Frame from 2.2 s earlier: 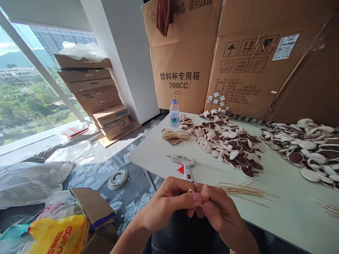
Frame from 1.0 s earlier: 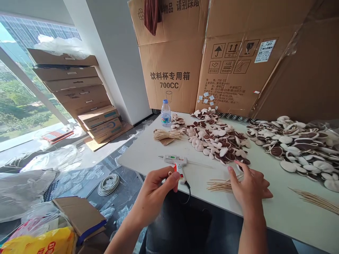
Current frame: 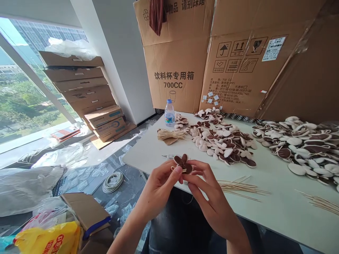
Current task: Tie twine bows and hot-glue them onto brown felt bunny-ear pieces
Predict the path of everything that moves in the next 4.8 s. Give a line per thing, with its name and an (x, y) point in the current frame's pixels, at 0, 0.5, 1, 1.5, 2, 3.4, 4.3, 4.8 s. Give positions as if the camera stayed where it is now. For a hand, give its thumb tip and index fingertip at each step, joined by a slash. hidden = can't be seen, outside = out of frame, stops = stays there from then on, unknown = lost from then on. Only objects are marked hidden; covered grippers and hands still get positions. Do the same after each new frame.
twine bow: (177, 169) (164, 163) (164, 163) (161, 163) (157, 160) (160, 163) stops
brown felt bunny-ear piece: (183, 164) (176, 160) (173, 160) (171, 160) (165, 155) (166, 156) stops
white hot glue gun with red trigger: (179, 160) (179, 160) (183, 167) (186, 156) (208, 150) (201, 170) stops
left hand: (182, 166)/(180, 185) (172, 160)/(172, 178) (173, 160)/(174, 179) (169, 160)/(170, 178) (166, 159)/(170, 168) (163, 161)/(161, 176) (167, 163)/(168, 176) (167, 163)/(168, 175)
right hand: (191, 185)/(178, 180) (185, 170)/(194, 181) (183, 175)/(190, 179) (194, 163)/(199, 169) (201, 168)/(202, 159) (191, 173)/(191, 181) stops

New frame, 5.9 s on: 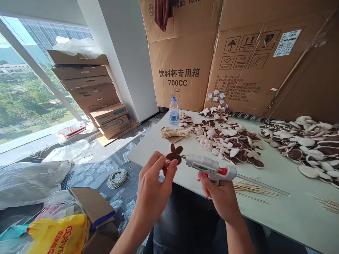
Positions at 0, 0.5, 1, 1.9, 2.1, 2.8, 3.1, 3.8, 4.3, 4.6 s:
twine bow: (167, 163) (167, 163) (167, 163) (167, 164) (167, 164) (180, 173) (188, 178) (184, 169) (193, 176) (192, 176)
brown felt bunny-ear piece: (175, 154) (175, 154) (175, 154) (174, 154) (174, 154) (193, 167) (200, 172) (208, 162) (198, 165) (198, 166)
white hot glue gun with red trigger: (211, 168) (211, 168) (212, 169) (212, 169) (212, 169) (233, 161) (231, 164) (239, 162) (227, 161) (227, 161)
left hand: (173, 162)/(175, 174) (173, 162)/(175, 174) (173, 161)/(175, 174) (172, 161)/(175, 173) (172, 161)/(175, 173) (188, 171)/(191, 188) (195, 177)/(197, 196) (191, 170)/(195, 168) (195, 178)/(196, 176) (194, 178)/(198, 179)
right hand: (198, 172)/(206, 191) (198, 172)/(207, 189) (198, 172)/(207, 190) (198, 172)/(205, 188) (198, 173)/(204, 186) (213, 172)/(213, 164) (206, 179)/(209, 166) (212, 163)/(216, 162) (204, 168)/(208, 162) (203, 167)/(207, 163)

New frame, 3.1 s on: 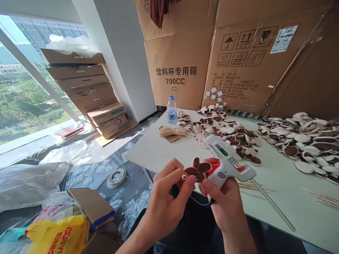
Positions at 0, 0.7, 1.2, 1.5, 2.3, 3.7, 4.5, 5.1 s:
twine bow: (185, 177) (181, 168) (190, 174) stops
brown felt bunny-ear piece: (197, 171) (205, 161) (196, 164) (196, 164) (188, 170) stops
white hot glue gun with red trigger: (228, 162) (236, 159) (224, 159) (224, 159) (213, 163) (213, 164) (212, 163) (215, 164)
left hand: (192, 175)/(194, 194) (188, 169)/(192, 167) (192, 177)/(193, 175) (191, 176)/(195, 178) (187, 173)/(189, 174) (186, 174)/(187, 176) (185, 173)/(189, 175) (193, 174)/(189, 163)
right hand: (203, 178)/(207, 164) (209, 162)/(214, 160) (201, 166)/(205, 160) (201, 166)/(204, 161) (193, 172)/(197, 165) (193, 175)/(197, 166) stops

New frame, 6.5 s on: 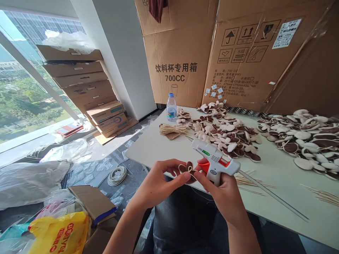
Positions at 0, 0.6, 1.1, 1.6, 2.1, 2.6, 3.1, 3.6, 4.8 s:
white hot glue gun with red trigger: (216, 162) (217, 161) (215, 161) (218, 160) (218, 161) (218, 162) (220, 161) (218, 162) (203, 156)
left hand: (194, 172)/(193, 173) (194, 172)/(193, 173) (191, 174)/(191, 178) (193, 173)/(194, 177) (191, 175)/(192, 178) (189, 175)/(188, 180) (194, 178)/(195, 180) (190, 179)/(191, 183) (191, 165)/(187, 164)
right hand: (196, 171)/(200, 164) (197, 170)/(200, 164) (196, 171)/(199, 163) (197, 169)/(201, 163) (198, 171)/(201, 163) (197, 173)/(200, 164) (198, 170)/(202, 164) (197, 170)/(200, 163) (197, 160)/(202, 170)

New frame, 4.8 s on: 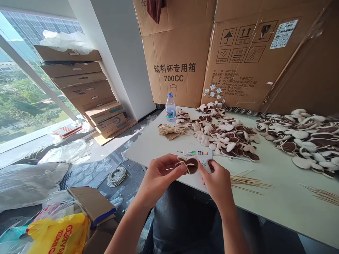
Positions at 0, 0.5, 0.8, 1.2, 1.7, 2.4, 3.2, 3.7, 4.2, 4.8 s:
twine bow: (186, 165) (185, 164) (185, 164) (191, 169) (192, 168) (192, 169) (196, 169) (191, 175) stops
brown felt bunny-ear piece: (188, 166) (187, 164) (188, 165) (192, 170) (193, 171) (195, 174) (196, 173) (192, 178) stops
white hot glue gun with red trigger: (201, 157) (197, 159) (194, 159) stops
left hand: (190, 166)/(186, 164) (188, 164)/(185, 162) (187, 163)/(181, 160) (192, 169)/(189, 166) (192, 170)/(189, 168) (187, 173)/(196, 173) (170, 163)/(175, 181) (191, 169)/(189, 174) (193, 175)/(191, 180) (196, 179)/(190, 183)
right hand: (195, 160)/(201, 170) (193, 166)/(199, 168) (198, 163)/(201, 165) (201, 170)/(196, 162) (196, 172)/(194, 166) (196, 176)/(192, 166) (202, 173)/(199, 164) (197, 179)/(196, 167) (196, 181)/(196, 170) (195, 181)/(194, 171)

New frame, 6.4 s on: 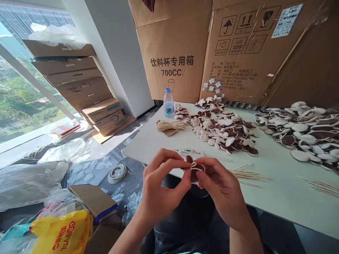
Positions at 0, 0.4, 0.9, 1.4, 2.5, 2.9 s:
twine bow: (193, 167) (195, 171) (191, 171) (192, 172) (192, 177) (197, 172)
brown felt bunny-ear piece: (194, 171) (194, 174) (191, 173) (189, 173) (186, 179) (191, 175)
left hand: (186, 168)/(192, 168) (187, 170)/(195, 173) (187, 167)/(186, 164) (196, 171)/(194, 173) (189, 176)/(187, 183) (195, 177)/(195, 178)
right hand: (198, 171)/(193, 165) (199, 172)/(192, 168) (197, 173)/(193, 168) (196, 177)/(189, 169) (195, 175)/(192, 174) (201, 172)/(198, 170)

